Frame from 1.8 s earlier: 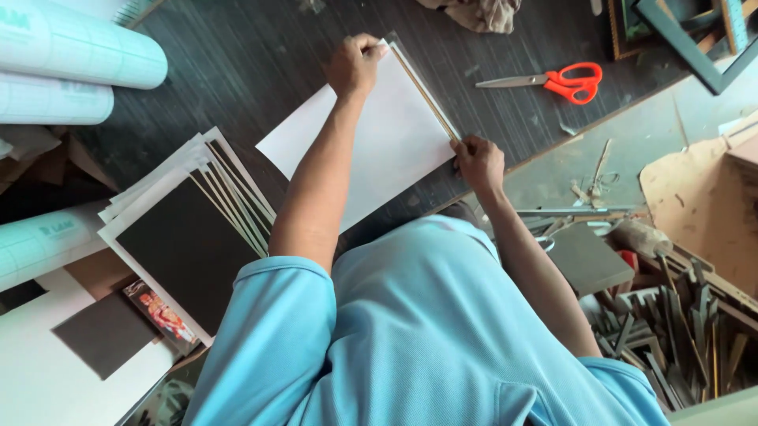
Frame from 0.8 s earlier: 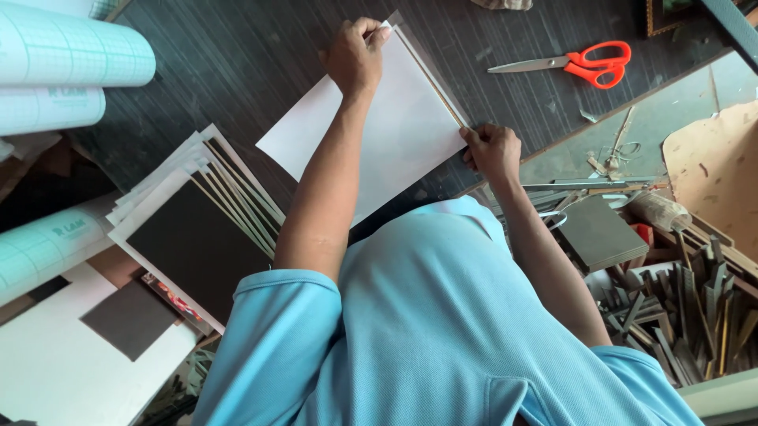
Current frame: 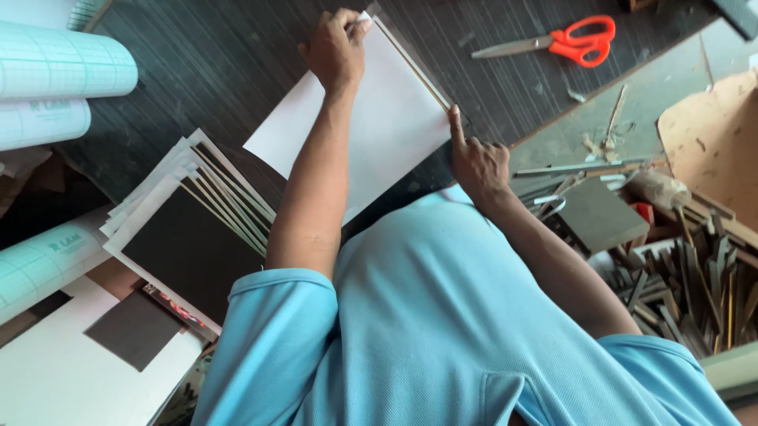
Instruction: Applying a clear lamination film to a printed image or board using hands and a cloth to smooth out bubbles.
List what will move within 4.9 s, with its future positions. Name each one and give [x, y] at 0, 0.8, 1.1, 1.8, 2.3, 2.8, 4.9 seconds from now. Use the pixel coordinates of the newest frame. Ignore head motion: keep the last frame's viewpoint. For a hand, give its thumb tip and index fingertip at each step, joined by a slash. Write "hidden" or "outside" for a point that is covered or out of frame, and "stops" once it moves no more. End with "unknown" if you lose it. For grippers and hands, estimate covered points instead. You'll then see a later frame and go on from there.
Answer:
white lamination sheet with attached print: [355, 118] [355, 123] [354, 127] [360, 123] [400, 118] [440, 107] hidden
left hand: [365, 20]/[357, 23] [430, 124]/[439, 87] [388, 58]/[392, 27] [328, 96]/[313, 65] [324, 127]/[307, 122] [367, 135]/[353, 134] [223, 268]/[203, 268]
right hand: [462, 148]/[457, 106] [467, 155]/[464, 111] [467, 157]/[461, 115] [468, 154]/[466, 110] [460, 146]/[506, 120] [457, 175]/[459, 165] unknown

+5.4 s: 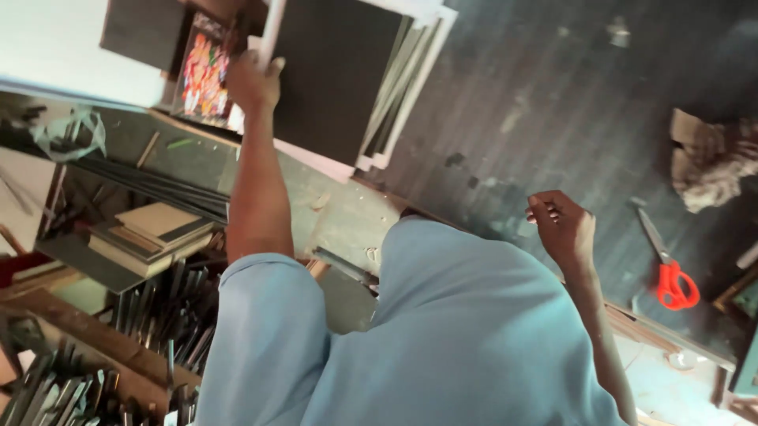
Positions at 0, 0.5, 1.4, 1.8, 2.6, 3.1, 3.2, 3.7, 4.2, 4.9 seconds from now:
grid-backed lamination film sheet: [272, 30] [294, 24] [589, 139] [585, 135] [577, 135] [574, 133] [563, 133] [567, 141] [497, 115] [236, 155]
brown striped cloth: [714, 157] [714, 157] [723, 154] [741, 157] [617, 128] [724, 160] [673, 121] [746, 126] [679, 140] [524, 193]
left hand: [278, 62]/[245, 54] [280, 59]/[275, 59] [562, 168]/[569, 160] [532, 178]/[543, 146] [496, 129]/[482, 130] [491, 132]/[477, 133] [488, 132]/[476, 131] [487, 133]/[474, 133] [424, 102]/[407, 104] [144, 252]/[149, 211]
right hand: [531, 198]/[531, 197] [487, 198]/[489, 192] [719, 171]/outside outside [618, 162]/[622, 136] [731, 163]/outside [629, 142]/[643, 133] [742, 132]/outside [682, 162]/[708, 133] [511, 204]/[507, 193]

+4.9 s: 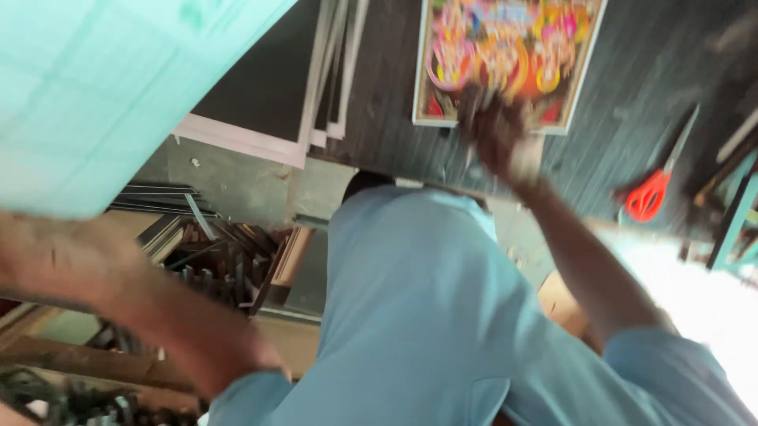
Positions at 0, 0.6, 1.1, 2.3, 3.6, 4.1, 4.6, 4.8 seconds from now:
grid-backed lamination film sheet: [107, 83] [495, 83] [463, 63] [513, 55] [473, 28] [466, 34] stops
brown striped cloth: [491, 116] hidden hidden hidden [684, 70] stops
orange-handled scissors: [663, 173] [663, 173] [663, 173] [663, 173] [600, 147] [590, 158] [585, 162] [583, 164]
left hand: outside [425, 16]/[430, 2] [408, 55]/[396, 51] [455, 42]/[438, 40] [532, 84]/[551, 40] [530, 98]/[545, 28] [525, 104]/[539, 27] [524, 107]/[538, 27]

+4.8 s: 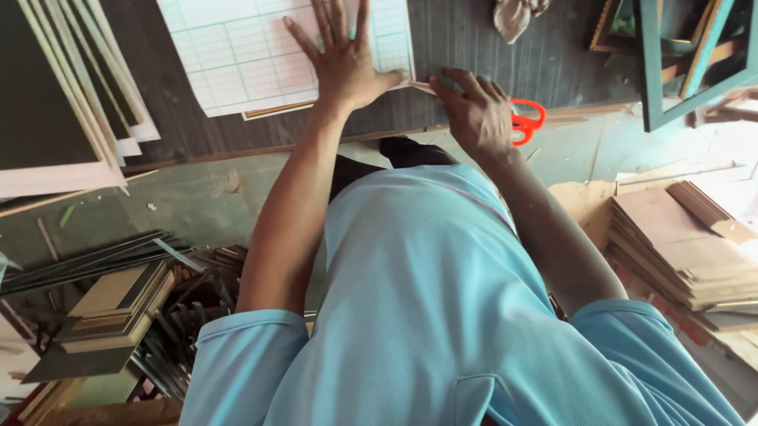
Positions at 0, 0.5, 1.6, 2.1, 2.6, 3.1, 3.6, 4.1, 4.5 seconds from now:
grid-backed lamination film sheet: [290, 47] [285, 49] [283, 35] [288, 27] [292, 34] [300, 26] [298, 36] [302, 42] [287, 6]
orange-handled scissors: [488, 109] [480, 111] [521, 59] stops
bunch of teal and brown picture frames: [699, 53] [699, 53] [706, 51] [753, 5] [662, 23] outside outside hidden hidden
left hand: [402, 78]/outside [403, 83]/outside [401, 94]/[357, 7] [403, 92]/[357, 6] [408, 96]/[359, 12] [409, 81]/[369, 11] [394, 69]/[379, 25] [392, 77]/[378, 34] [386, 64]/[375, 19]
right hand: [441, 97]/[432, 78] [441, 98]/[429, 84] [624, 80]/[664, 47] [694, 63]/[723, 37] [633, 96]/[657, 66] [618, 67]/[636, 62] outside unknown

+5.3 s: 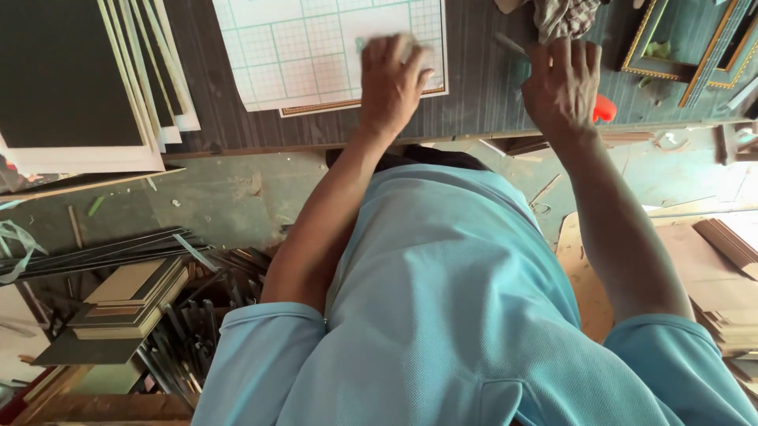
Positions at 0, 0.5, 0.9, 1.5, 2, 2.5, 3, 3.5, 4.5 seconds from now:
grid-backed lamination film sheet: [332, 38] [333, 39] [336, 41] [339, 36] [349, 37] [368, 48] [371, 46] [371, 61] [365, 27]
orange-handled scissors: [566, 85] [528, 99] [521, 101] [525, 99] [527, 101] [545, 73] [557, 43] outside [589, 71]
left hand: [435, 72]/[424, 42] [437, 77]/[431, 75] [440, 87]/[434, 79] [438, 84]/[433, 78] [445, 86]/[442, 80] [462, 115]/[457, 114] [446, 90]/[457, 11] [442, 108]/[459, 4] outside
right hand: [545, 71]/[540, 59] [476, 92]/[468, 70] [475, 100]/[458, 80] [478, 99]/[462, 78] [477, 98]/[459, 78] [488, 56]/[481, 36] [498, 36]/[488, 19] outside [508, 104]/[511, 88]

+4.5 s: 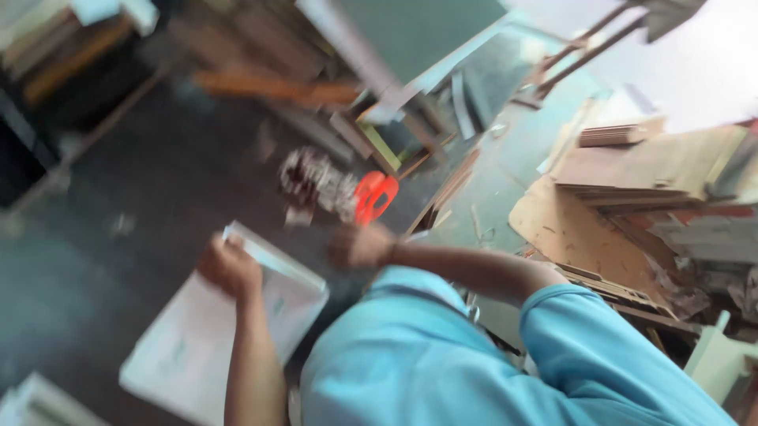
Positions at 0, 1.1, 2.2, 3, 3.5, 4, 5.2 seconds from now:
grid-backed lamination film sheet: [221, 329] [232, 352] [218, 331] [178, 387] [193, 341] [227, 302] [234, 291]
left hand: [233, 234]/[227, 236] [233, 252]/[223, 254] [236, 260]/[211, 240] [233, 371]/[215, 363] [166, 258]/[159, 261] [213, 230]/[205, 233] [214, 222]/[208, 231]
right hand: [343, 256]/[333, 249] [310, 300]/[284, 282] [315, 294]/[292, 287] [226, 389]/[207, 368] [297, 288]/[301, 283] [301, 258]/[302, 261] [306, 254]/[313, 258]

